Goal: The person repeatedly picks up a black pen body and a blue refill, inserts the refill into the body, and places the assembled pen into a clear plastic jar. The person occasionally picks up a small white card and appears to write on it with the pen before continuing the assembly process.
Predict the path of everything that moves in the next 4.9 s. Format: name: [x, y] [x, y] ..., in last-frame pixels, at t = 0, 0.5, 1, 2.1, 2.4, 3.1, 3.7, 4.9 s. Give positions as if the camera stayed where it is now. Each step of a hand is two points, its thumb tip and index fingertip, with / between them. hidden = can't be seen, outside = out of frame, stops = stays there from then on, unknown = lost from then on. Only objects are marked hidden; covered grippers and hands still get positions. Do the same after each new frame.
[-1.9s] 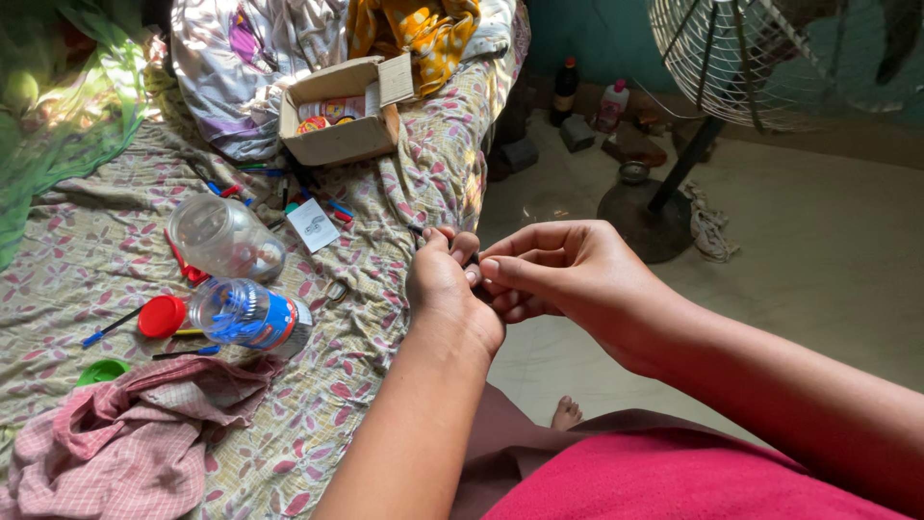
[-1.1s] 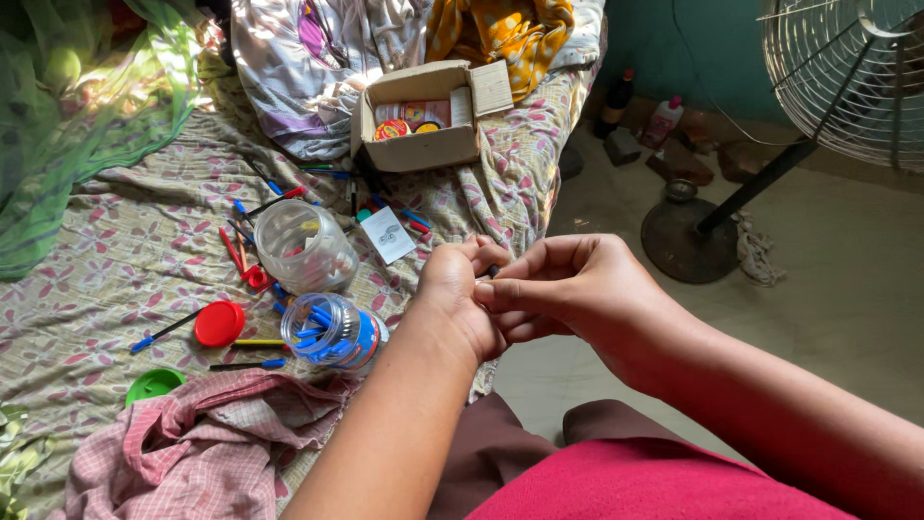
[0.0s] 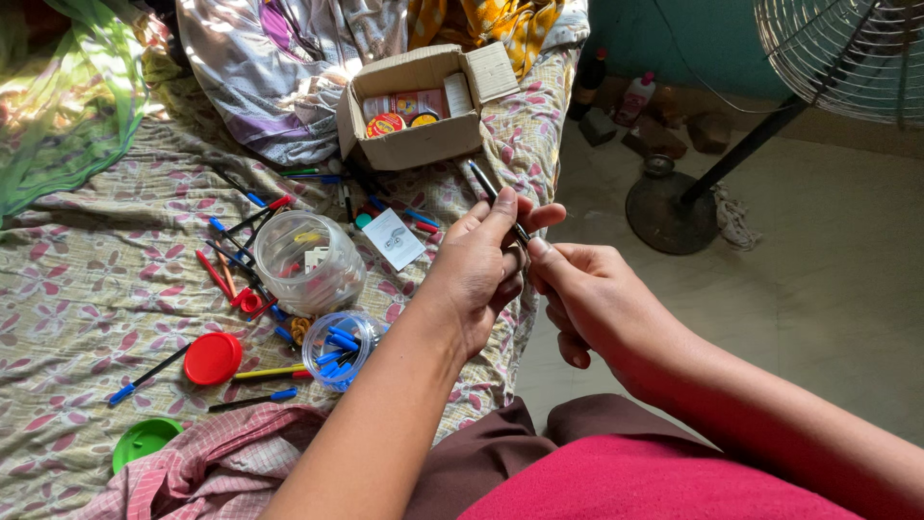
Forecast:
black pen with blue tip: [513, 221] [509, 212] [499, 232] [548, 238] [538, 227] [555, 243] [553, 238] [557, 232]
blue pen cap: hidden [494, 244] hidden [453, 245] [466, 233] [503, 235] [510, 223] [527, 246]
left hand: [503, 190]/[524, 212] [529, 208]/[547, 207] [458, 180]/[512, 203] [443, 225]/[457, 197] [452, 221]/[469, 193] [497, 219]/[511, 211] [492, 209]/[526, 200] [476, 195]/[501, 212]
right hand: [536, 239]/[540, 290] [546, 218]/[567, 276] [517, 239]/[537, 297] [508, 245]/[577, 278] [485, 252]/[490, 257] [499, 257]/[497, 268] [524, 208]/[535, 257] [529, 206]/[511, 226]

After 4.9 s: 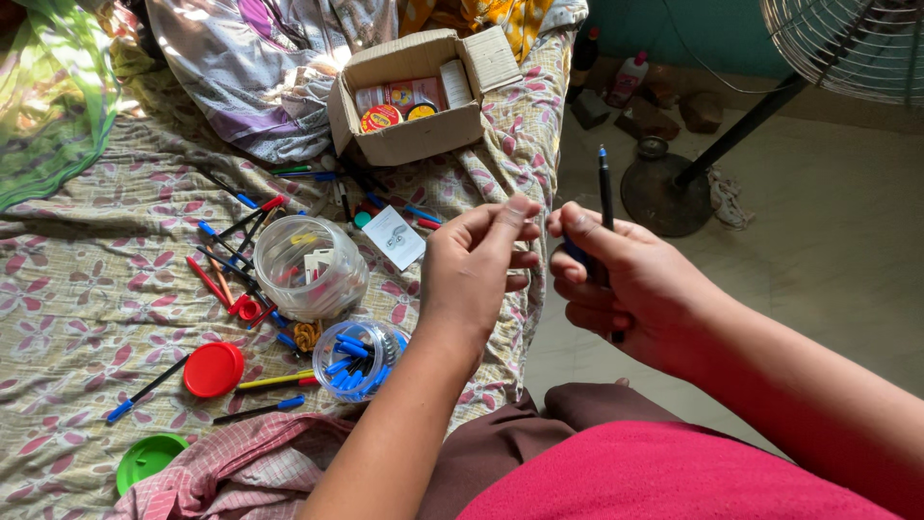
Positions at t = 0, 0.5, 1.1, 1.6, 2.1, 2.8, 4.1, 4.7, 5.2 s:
black pen with blue tip: [608, 235] [644, 228] [631, 246] [614, 253] [611, 258] [621, 271] [556, 287] [516, 234] [523, 213]
blue pen cap: [575, 251] [610, 227] [579, 227] [565, 242] [573, 255] [577, 248] hidden hidden hidden
left hand: [517, 197]/[539, 213] [616, 248]/[579, 194] [600, 253]/[567, 201] [576, 270]/[562, 218] [577, 284]/[569, 229] [585, 269]/[566, 212] [463, 238]/[469, 290] [385, 303]/[387, 291] [402, 285]/[403, 300]
right hand: [576, 208]/[557, 230] [630, 185]/[608, 218] [589, 230]/[554, 218] [572, 234]/[568, 260] [590, 228]/[579, 268] [586, 226]/[574, 257] [539, 272]/[514, 233] [534, 234]/[493, 233] [519, 207]/[496, 213]

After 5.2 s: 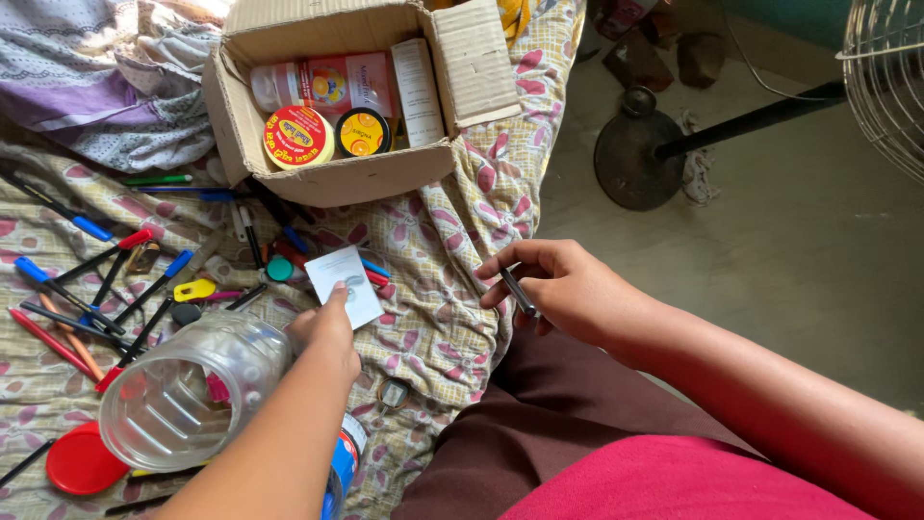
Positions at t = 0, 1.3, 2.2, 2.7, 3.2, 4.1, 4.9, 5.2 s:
black pen with blue tip: [520, 293] [614, 197] [636, 199] [635, 207] [640, 208] [641, 185] [812, 350] [867, 437]
small white card: [344, 286] [419, 205] [438, 193] [438, 189] [436, 201] hidden [380, 326] [380, 326]
left hand: [342, 287]/[344, 300] [396, 178]/[441, 222] [398, 169]/[461, 206] [398, 168]/[458, 215] [392, 179]/[461, 218] [444, 217]/[470, 218] [532, 349]/[543, 348] [562, 407]/[581, 412]
right hand: [515, 287]/[481, 280] [473, 222]/[484, 218] [490, 222]/[513, 225] [485, 231]/[505, 228] [493, 230]/[515, 228] [555, 182]/[518, 192] [689, 336]/[653, 340] [749, 407]/[708, 422]

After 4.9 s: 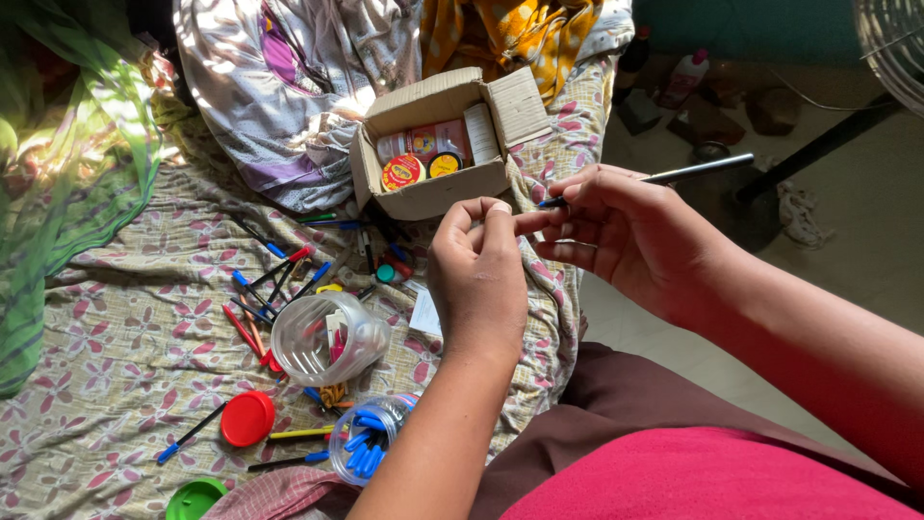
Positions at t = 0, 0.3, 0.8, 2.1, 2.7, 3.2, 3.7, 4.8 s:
black pen with blue tip: [650, 179] [701, 224] [767, 319] [835, 391] [886, 460] outside outside outside
blue pen cap: hidden hidden [582, 351] [623, 420] [647, 442] [665, 458] outside hidden
left hand: [498, 204]/[510, 214] [513, 226]/[535, 246] [520, 299]/[585, 272] [702, 395]/[689, 382] [650, 374]/[646, 404] [672, 460]/[652, 410] outside/[743, 482] outside
right hand: [582, 187]/[564, 193] [624, 219]/[605, 235] [688, 307]/[667, 316] [752, 372]/[737, 381] [774, 419]/[765, 434] outside outside outside

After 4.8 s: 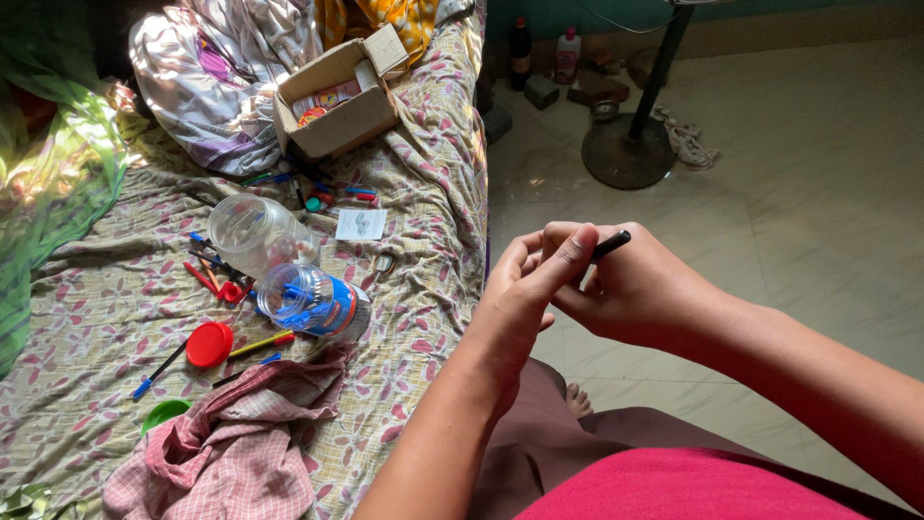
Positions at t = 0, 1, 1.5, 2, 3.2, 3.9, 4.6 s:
black pen with blue tip: [603, 247] [613, 231] [617, 224] [606, 245] [317, 297] [303, 353] [258, 270]
blue pen cap: hidden hidden [551, 261] [536, 282] [273, 283] [286, 316] [269, 242]
left hand: [579, 229]/[566, 239] [594, 242]/[587, 259] [541, 257]/[547, 247] [513, 253]/[536, 297] [249, 276]/[272, 267] [271, 294]/[276, 294] [280, 320]/[277, 311]
right hand: [545, 285]/[532, 261] [557, 303]/[540, 293] [573, 236]/[576, 253] [567, 240]/[577, 267] [338, 311]/[356, 341] [295, 325]/[289, 300] [275, 245]/[269, 232]

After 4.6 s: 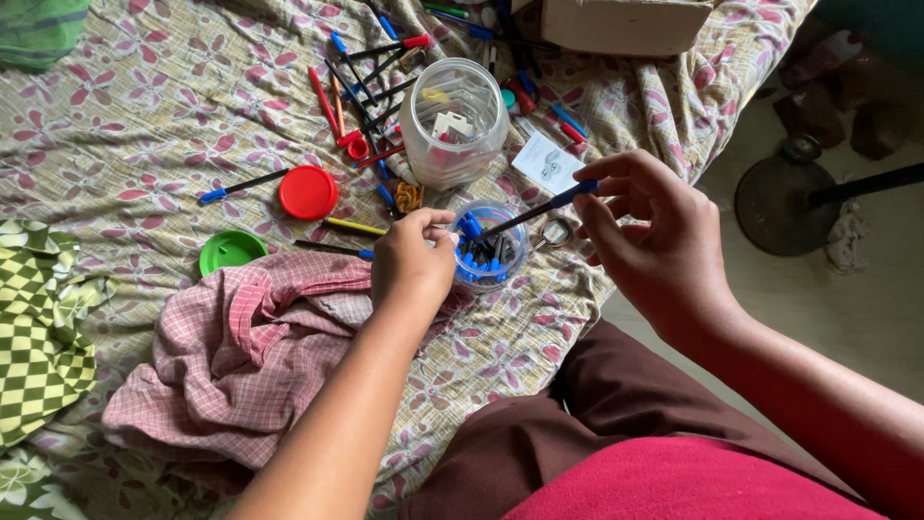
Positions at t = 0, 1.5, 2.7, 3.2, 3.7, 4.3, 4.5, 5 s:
black pen with blue cap: [336, 250] [336, 250] [336, 250] [336, 250] [336, 250] [364, 256] [362, 254] [371, 219]
left hand: [451, 235]/[449, 219] [500, 242]/[498, 223] [442, 262]/[436, 243] [419, 259]/[418, 238] [413, 272]/[392, 255] [419, 267]/[411, 276] [420, 271]/[407, 274] [381, 246]/[379, 243]
right hand: [583, 204]/[582, 179] [570, 266]/[550, 258] [558, 288]/[531, 259] [523, 268]/[495, 240] [521, 240]/[498, 230] [523, 215]/[502, 208] [526, 212]/[505, 205] [529, 209]/[509, 201]

